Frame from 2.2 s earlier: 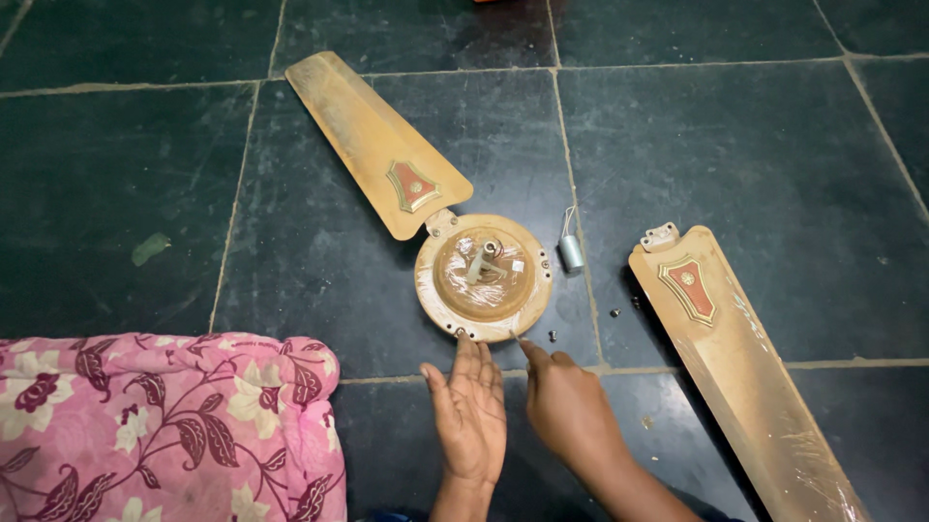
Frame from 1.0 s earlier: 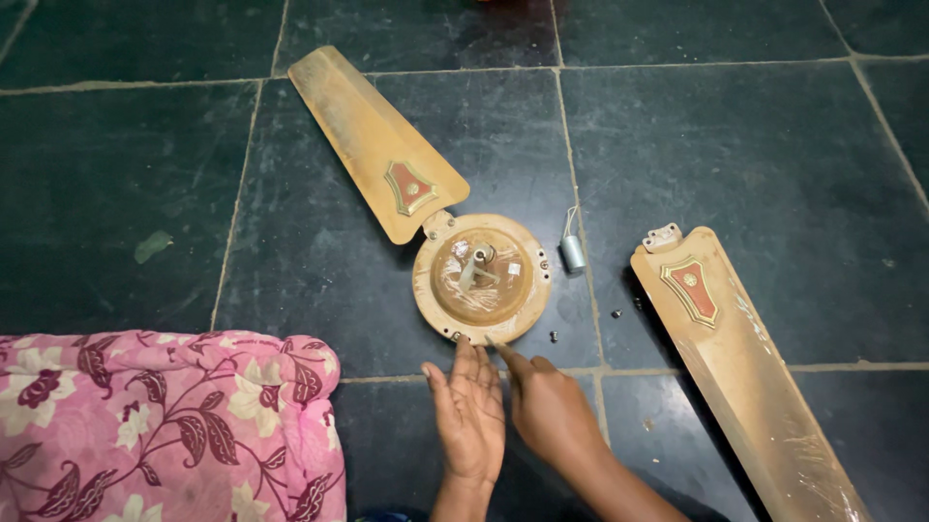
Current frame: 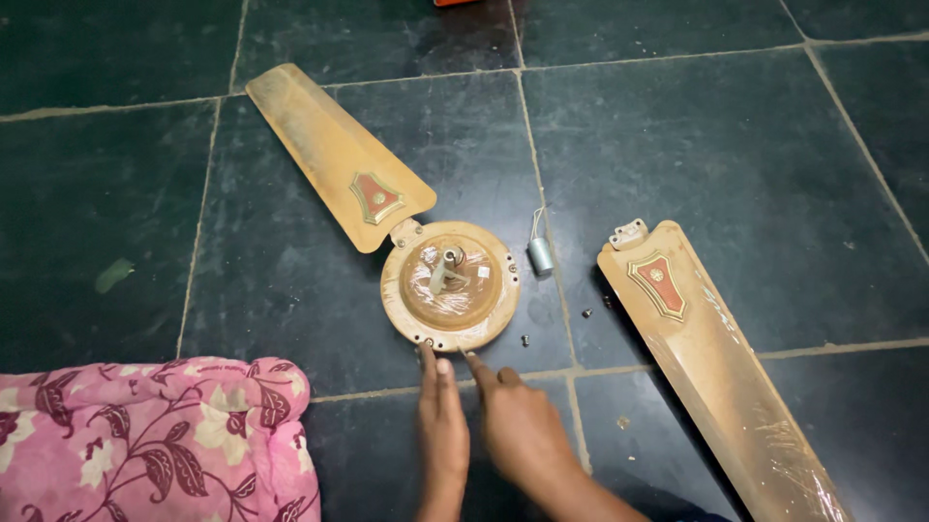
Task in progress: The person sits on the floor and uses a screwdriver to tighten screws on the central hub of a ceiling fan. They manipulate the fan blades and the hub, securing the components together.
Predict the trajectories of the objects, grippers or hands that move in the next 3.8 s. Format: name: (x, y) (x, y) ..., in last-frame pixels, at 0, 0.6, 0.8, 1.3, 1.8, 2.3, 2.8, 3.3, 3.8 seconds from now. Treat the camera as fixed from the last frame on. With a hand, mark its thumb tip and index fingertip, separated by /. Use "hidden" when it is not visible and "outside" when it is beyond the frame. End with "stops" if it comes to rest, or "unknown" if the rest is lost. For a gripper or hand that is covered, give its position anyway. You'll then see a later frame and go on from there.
yellow-handled screwdriver: (472, 361) (505, 344) (506, 328) (495, 339) (508, 323) (494, 319) (498, 314) (499, 307) (501, 297)
left hand: (442, 364)/(427, 344) (422, 367)/(427, 343) (421, 365)/(428, 342) (420, 368)/(430, 344) (423, 366)/(431, 342) (425, 368)/(430, 338) (412, 370)/(432, 342) (401, 375)/(434, 343) (407, 375)/(438, 336)
right hand: (498, 397)/(481, 353) (511, 366)/(499, 334) (514, 356)/(504, 323) (506, 364)/(497, 330) (518, 351)/(509, 318) (503, 348)/(495, 313) (507, 341)/(499, 309) (506, 326)/(500, 299) (503, 314)/(499, 287)

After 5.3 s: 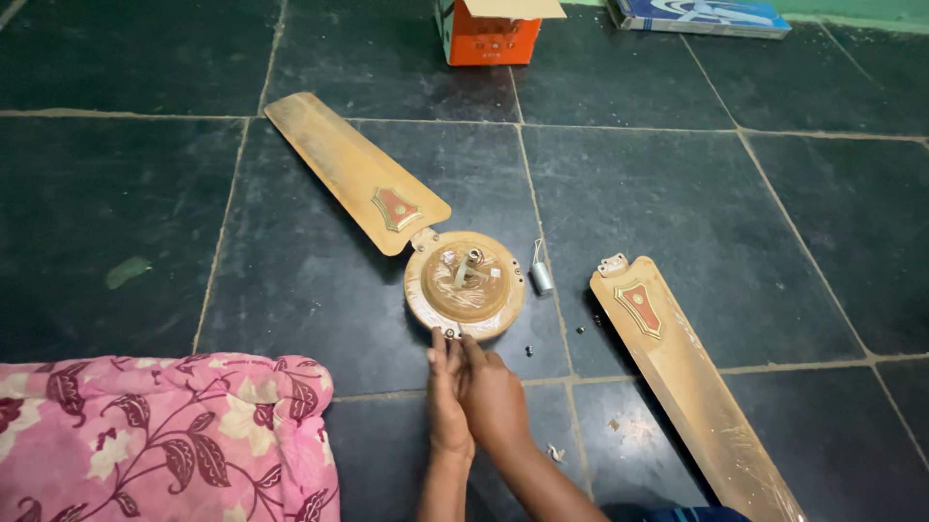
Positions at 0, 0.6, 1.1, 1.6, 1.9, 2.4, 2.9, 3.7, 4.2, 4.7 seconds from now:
yellow-handled screwdriver: (466, 339) (544, 330) (540, 316) (527, 318) (524, 321) (546, 318) (520, 323) (499, 350) (508, 326) (491, 347)
tan ceiling fan hub with one attached blade: (464, 286) (465, 282) (476, 272) (483, 267) (481, 268) (480, 271) stops
left hand: (426, 355)/(439, 329) (431, 356)/(429, 328) (439, 354)/(437, 327) (445, 354)/(442, 328) (437, 356)/(438, 330) (438, 356)/(436, 329) (438, 357)/(437, 330) (464, 350)/(449, 336) (502, 362)/(490, 331) (495, 374)/(476, 321)
right hand: (463, 364)/(466, 334) (546, 348)/(540, 322) (540, 328)/(536, 306) (531, 334)/(523, 314) (529, 340)/(521, 320) (556, 331)/(545, 315) (528, 342)/(519, 324) (517, 372)/(498, 347) (520, 342)/(520, 329) (495, 358)/(493, 333)

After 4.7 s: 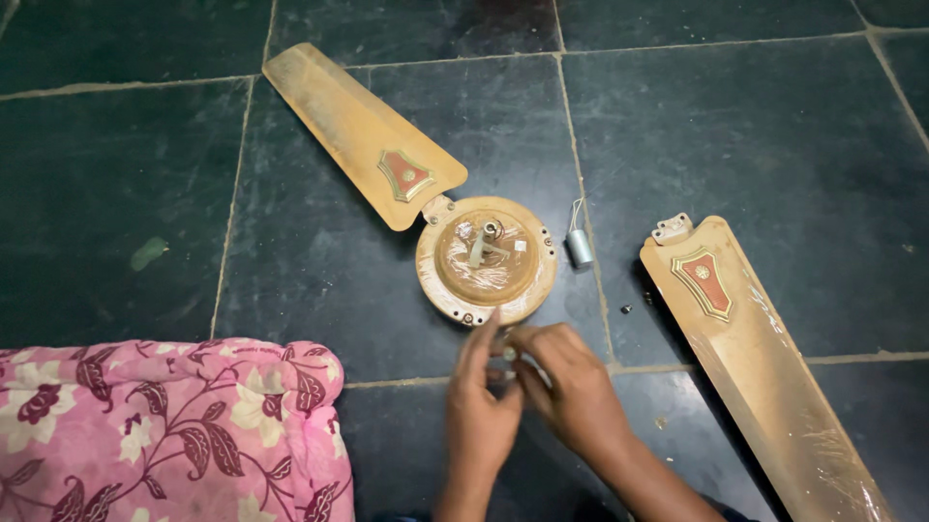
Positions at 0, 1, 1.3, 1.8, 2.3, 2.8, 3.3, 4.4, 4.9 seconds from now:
yellow-handled screwdriver: (509, 349) (457, 341) (462, 354) (481, 344) (472, 337) (480, 342) (475, 335) (490, 341) (483, 344)
left hand: (517, 378)/(494, 316) (454, 356)/(443, 343) (464, 374)/(455, 376) (484, 382)/(477, 335) (475, 371)/(475, 328) (481, 382)/(475, 334) (483, 374)/(476, 330) stops
right hand: (512, 366)/(508, 337) (545, 352)/(533, 293) (544, 355)/(533, 294) (543, 355)/(532, 292) (543, 354)/(531, 293) (542, 350)/(527, 293) stops

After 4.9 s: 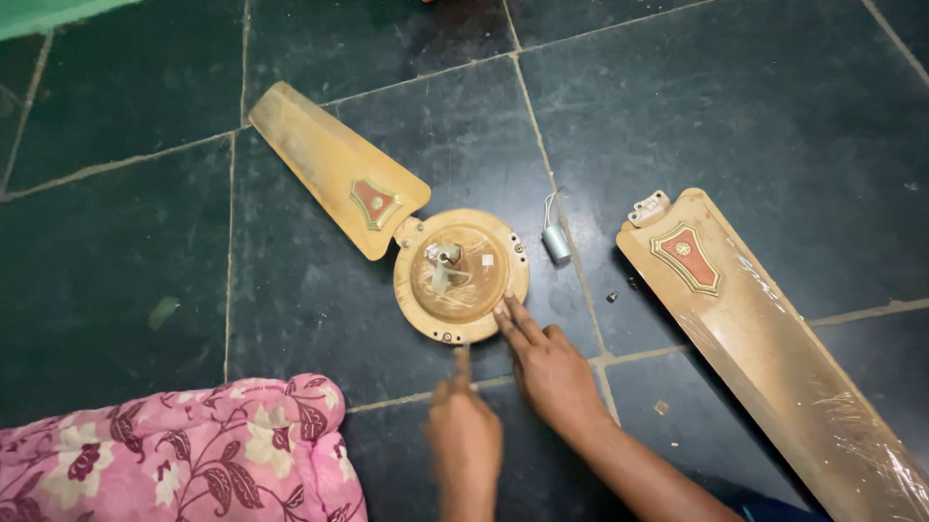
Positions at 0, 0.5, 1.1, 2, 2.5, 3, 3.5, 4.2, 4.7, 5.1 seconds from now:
yellow-handled screwdriver: (463, 355) (449, 346) (460, 344) (468, 349) (452, 356) (461, 352) (474, 355) (473, 351) (473, 349) (483, 350)
left hand: (467, 386)/(454, 342) (461, 387)/(447, 348) (473, 385)/(457, 345) (474, 383)/(458, 344) (465, 380)/(451, 342) (468, 384)/(454, 346) (483, 394)/(465, 346) (483, 399)/(465, 346) (487, 398)/(469, 344) (493, 397)/(474, 344)

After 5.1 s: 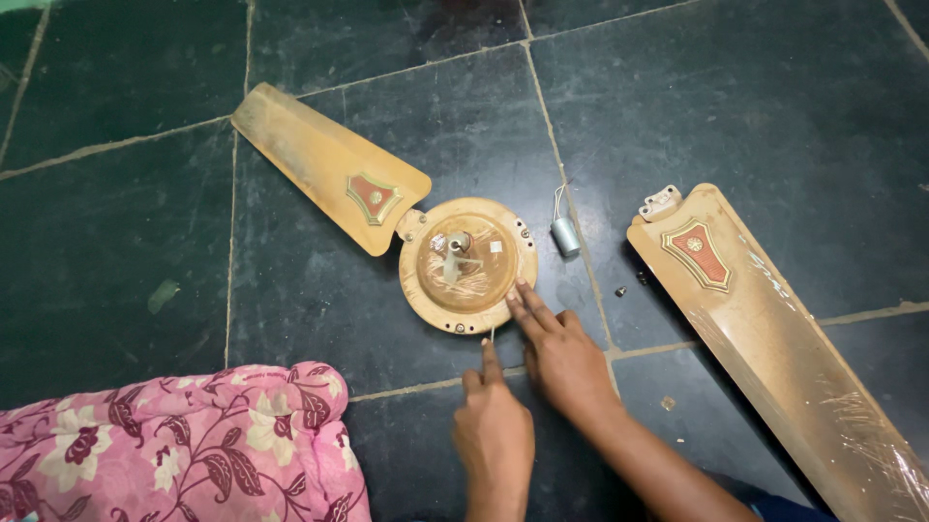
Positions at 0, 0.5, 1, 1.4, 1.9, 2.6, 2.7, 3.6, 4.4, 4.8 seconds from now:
yellow-handled screwdriver: (491, 344) (488, 335) (493, 339) (484, 334) (441, 340) (401, 338) (410, 340) (437, 342) (467, 345) (498, 342)
left hand: (500, 391)/(481, 338) (499, 385)/(484, 332) (501, 387)/(485, 334) (495, 385)/(479, 334) (457, 375)/(437, 338) (409, 377)/(387, 331) (418, 377)/(398, 329) (449, 374)/(433, 340) (473, 379)/(463, 333) (502, 382)/(489, 336)
right hand: (534, 351)/(512, 293) (534, 352)/(512, 293) (531, 351)/(508, 294) (534, 352)/(509, 294) (535, 351)/(512, 292) (508, 366)/(467, 329) (507, 364)/(463, 330) (554, 334)/(532, 282) (570, 305)/(553, 271) (561, 310)/(546, 275)

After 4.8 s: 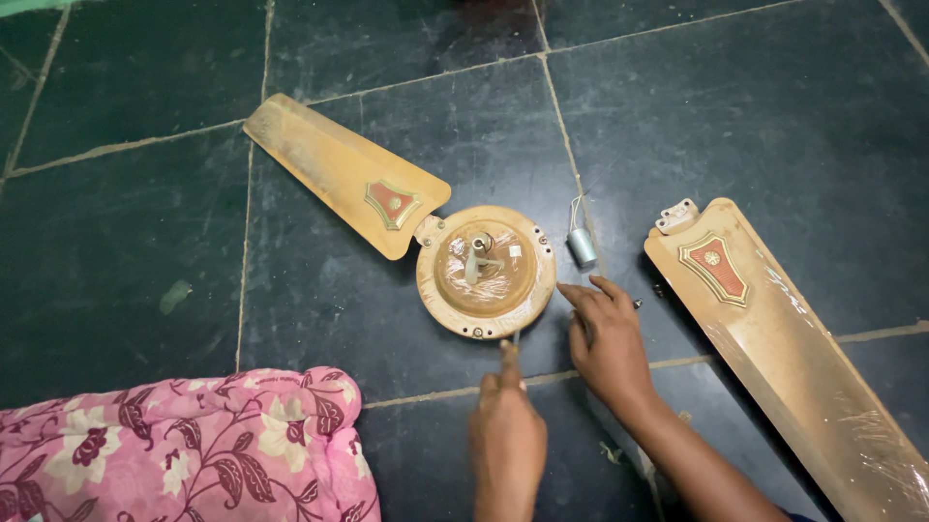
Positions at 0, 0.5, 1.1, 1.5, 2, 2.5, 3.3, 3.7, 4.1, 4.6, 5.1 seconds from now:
yellow-handled screwdriver: (514, 349) (483, 346) (476, 351) (472, 352) (474, 348) (474, 350) (514, 366) (499, 347) (498, 344) (482, 343) (465, 348)
left hand: (518, 389)/(505, 344) (491, 381)/(473, 338) (489, 403)/(465, 347) (480, 398)/(464, 351) (480, 385)/(467, 346) (486, 397)/(467, 344) (516, 391)/(513, 354) (507, 382)/(492, 338) (504, 386)/(489, 336) (490, 379)/(479, 336) (473, 381)/(461, 338)
right hand: (578, 319)/(563, 284) (574, 322)/(563, 284) (559, 351)/(531, 299) stops

